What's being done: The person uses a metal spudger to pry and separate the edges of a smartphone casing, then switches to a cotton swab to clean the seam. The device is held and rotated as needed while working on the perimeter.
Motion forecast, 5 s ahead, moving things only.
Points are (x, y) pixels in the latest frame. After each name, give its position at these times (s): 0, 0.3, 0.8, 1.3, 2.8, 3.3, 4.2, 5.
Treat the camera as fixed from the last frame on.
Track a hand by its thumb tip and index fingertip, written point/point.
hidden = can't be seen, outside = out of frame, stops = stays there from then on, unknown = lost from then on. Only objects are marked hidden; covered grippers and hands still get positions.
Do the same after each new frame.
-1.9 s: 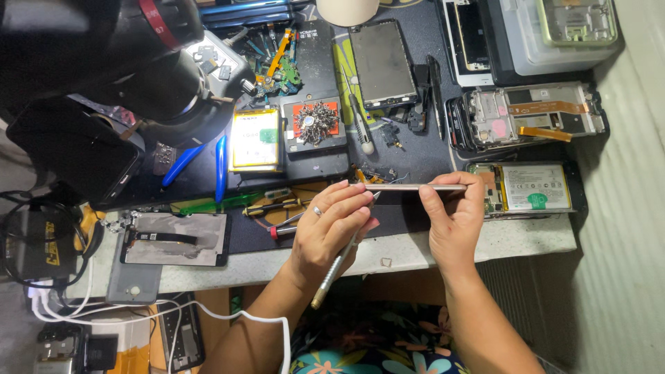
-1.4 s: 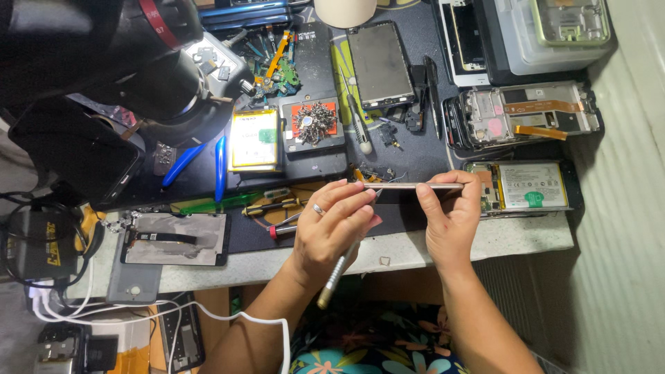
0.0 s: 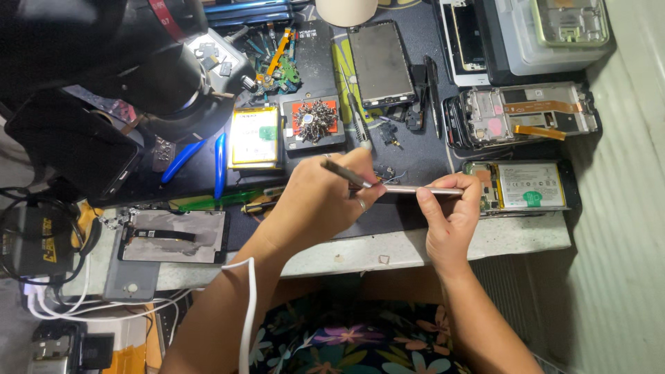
rose-gold smartphone: (407, 191) (407, 191) (405, 194) (405, 196) (402, 196) (396, 196) (396, 198) (403, 201)
metal precision knife with brass end cap: (348, 173) (347, 158) (350, 167) (353, 158) (353, 169) (345, 190) (361, 183) (368, 159)
left hand: (384, 190)/(365, 176) (379, 188)/(363, 177) (381, 189)/(365, 177) (381, 191)/(367, 180) (383, 194)/(363, 182) (380, 199)/(361, 190) (385, 204)/(366, 190) (386, 197)/(373, 184)
right hand: (421, 190)/(444, 184) (422, 191)/(443, 187) (395, 214)/(410, 199) (389, 216)/(400, 202) (384, 213)/(399, 199) (383, 210)/(400, 198) (384, 213)/(401, 199) (388, 222)/(413, 210)

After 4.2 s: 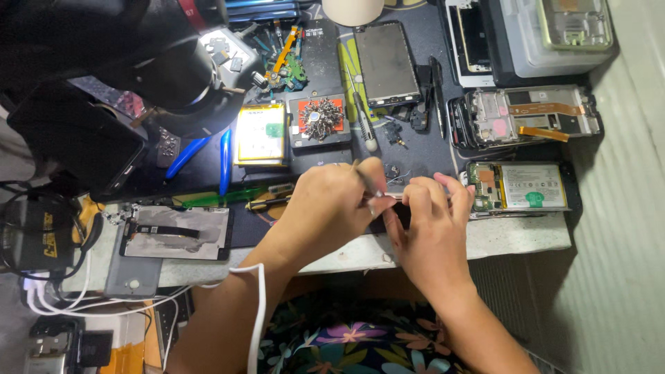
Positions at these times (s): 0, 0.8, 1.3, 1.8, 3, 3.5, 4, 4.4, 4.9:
rose-gold smartphone: (401, 195) (409, 198) (409, 199) (404, 200) (415, 202) (412, 202) (409, 202) (407, 202) (400, 201)
metal precision knife with brass end cap: (367, 180) (374, 156) (378, 152) (387, 156) (377, 171) (375, 184) (374, 185) (370, 192) (315, 217)
thin metal spudger: hidden hidden hidden hidden (496, 232) (480, 236) (462, 237) (450, 230) (444, 213)
left hand: (391, 200)/(372, 187) (392, 193)/(379, 181) (390, 193)/(376, 178) (387, 195)/(374, 181) (394, 200)/(382, 192) (394, 205)/(379, 200) (392, 205)/(376, 198) (393, 206)/(377, 199) (357, 210)/(348, 200)
right hand: (388, 210)/(406, 196) (393, 219)/(418, 207) (332, 239)/(329, 229) (305, 215)/(302, 197) (478, 228)/(485, 221) (462, 233)/(469, 224) (444, 232)/(447, 224) (431, 225)/(432, 218) (435, 210)/(443, 204)

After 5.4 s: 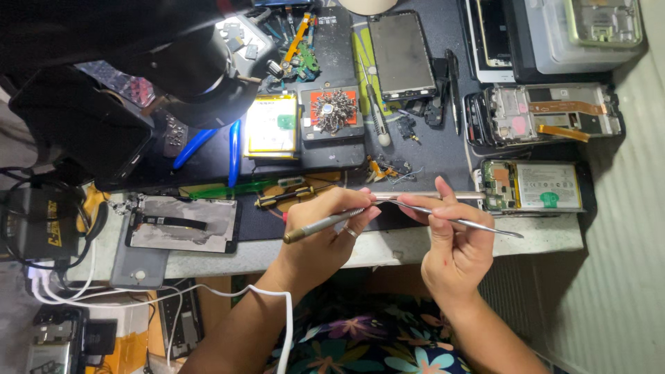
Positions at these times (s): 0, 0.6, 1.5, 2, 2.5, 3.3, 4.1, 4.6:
metal precision knife with brass end cap: (326, 223) (321, 225) (347, 182) (336, 201) (313, 235) (322, 191) (310, 236) (294, 219)
thin metal spudger: (453, 218) (453, 217) (445, 215) (439, 209) (432, 211) (437, 216) (435, 211) (432, 208)
left hand: (374, 212)/(363, 201) (368, 212)/(358, 206) (377, 199)/(362, 195) (369, 206)/(358, 200) (359, 219)/(351, 214) (367, 205)/(353, 206) (356, 217)/(347, 214) (345, 212)/(337, 207)
right hand: (435, 214)/(444, 208) (434, 212)/(445, 208) (424, 211)/(432, 204) (418, 206)/(424, 202) (417, 206)/(425, 203) (417, 213)/(429, 210) (417, 207)/(428, 204) (411, 205)/(422, 202)

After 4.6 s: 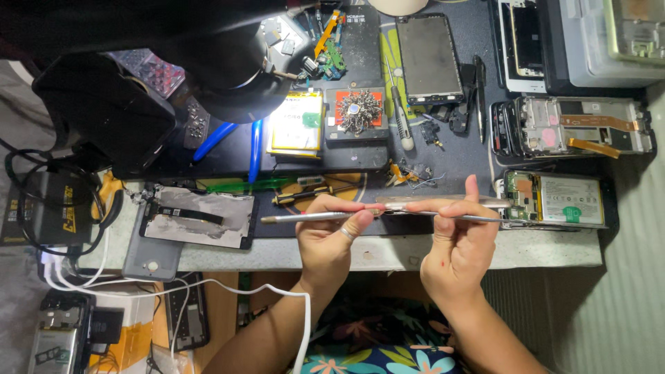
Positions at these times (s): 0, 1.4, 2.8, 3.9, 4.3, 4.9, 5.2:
rose-gold smartphone: (443, 204) (444, 202) (442, 202) (449, 197) (464, 194) (518, 197) (526, 212)
metal precision knife with brass end cap: (315, 217) (335, 199) (314, 228) (339, 197) (380, 215) (462, 159) (481, 178)
thin metal spudger: (460, 216) (467, 222) (462, 219) (448, 208) (550, 203) (573, 215) (610, 235)
left hand: (368, 214)/(360, 208) (379, 212)/(369, 208) (366, 221)/(359, 215) (381, 204)/(370, 201) (433, 206)/(422, 198) (500, 199)/(486, 183) (514, 218)/(499, 204)
right hand: (439, 212)/(451, 210) (440, 218)/(454, 214) (438, 210)/(449, 210) (422, 204)/(433, 199) (539, 202)/(546, 200) (576, 221)/(587, 211) (599, 235)/(604, 229)

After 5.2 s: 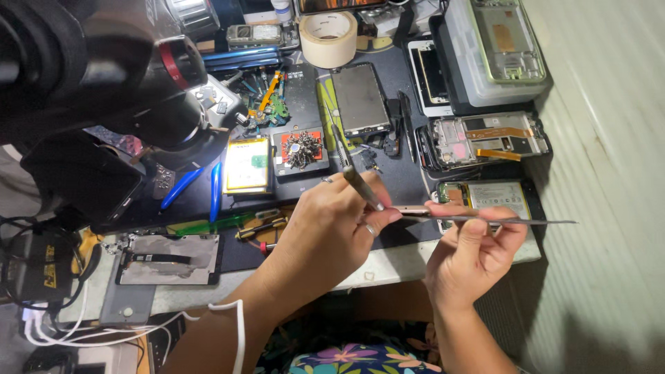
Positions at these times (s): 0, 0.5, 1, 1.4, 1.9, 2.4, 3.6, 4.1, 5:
rose-gold smartphone: (414, 211) (412, 219) (403, 225) (398, 221) (394, 212) (393, 216) (391, 216) (393, 222) (393, 228)
metal precision knife with brass end cap: (363, 188) (385, 209) (385, 232) (375, 215) (356, 209) (348, 231) (313, 228) (324, 238) (316, 255)
thin metal spudger: (488, 220) (491, 231) (476, 230) (477, 220) (463, 205) (456, 199) (455, 201) (460, 208) (461, 221)
left hand: (393, 216)/(379, 206) (397, 222)/(387, 218) (400, 234)/(392, 232) (394, 225)/(385, 220) (386, 219)/(373, 212) (383, 229)/(369, 221) (374, 226)/(366, 217) (382, 232)/(366, 223) (378, 243)/(364, 234)
right hand: (478, 221)/(486, 216) (466, 226)/(478, 227) (449, 227)/(454, 227) (447, 220)/(453, 218) (438, 203)/(445, 199) (433, 200)/(436, 201) (435, 204)/(436, 206) (438, 214)/(439, 215) (439, 218)/(443, 218)

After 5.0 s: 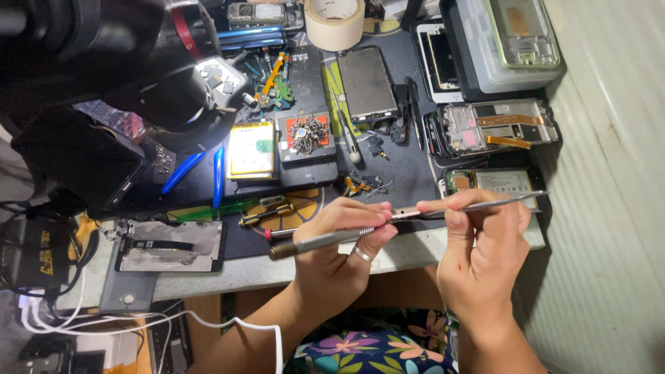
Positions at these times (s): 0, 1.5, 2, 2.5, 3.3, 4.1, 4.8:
rose-gold smartphone: (407, 213) (406, 215) (403, 218) (401, 218) (398, 215) (435, 210) (432, 203)
metal precision knife with brass end cap: (327, 240) (342, 261) (331, 263) (318, 272) (309, 249) (355, 223) (362, 193)
thin metal spudger: (478, 207) (484, 211) (485, 227) (495, 247) (493, 236) (524, 216) (520, 224)
left hand: (392, 229)/(379, 219) (394, 238)/(381, 228) (388, 239)/(376, 234) (387, 248)/(369, 239) (380, 239)/(368, 228) (407, 222)/(396, 210) (398, 201)/(392, 194)
right hand: (455, 204)/(459, 203) (457, 206)/(461, 204) (458, 219)/(467, 213) (463, 230)/(469, 234) (459, 226)/(470, 226) (521, 214)/(527, 212) (529, 229)/(525, 227)

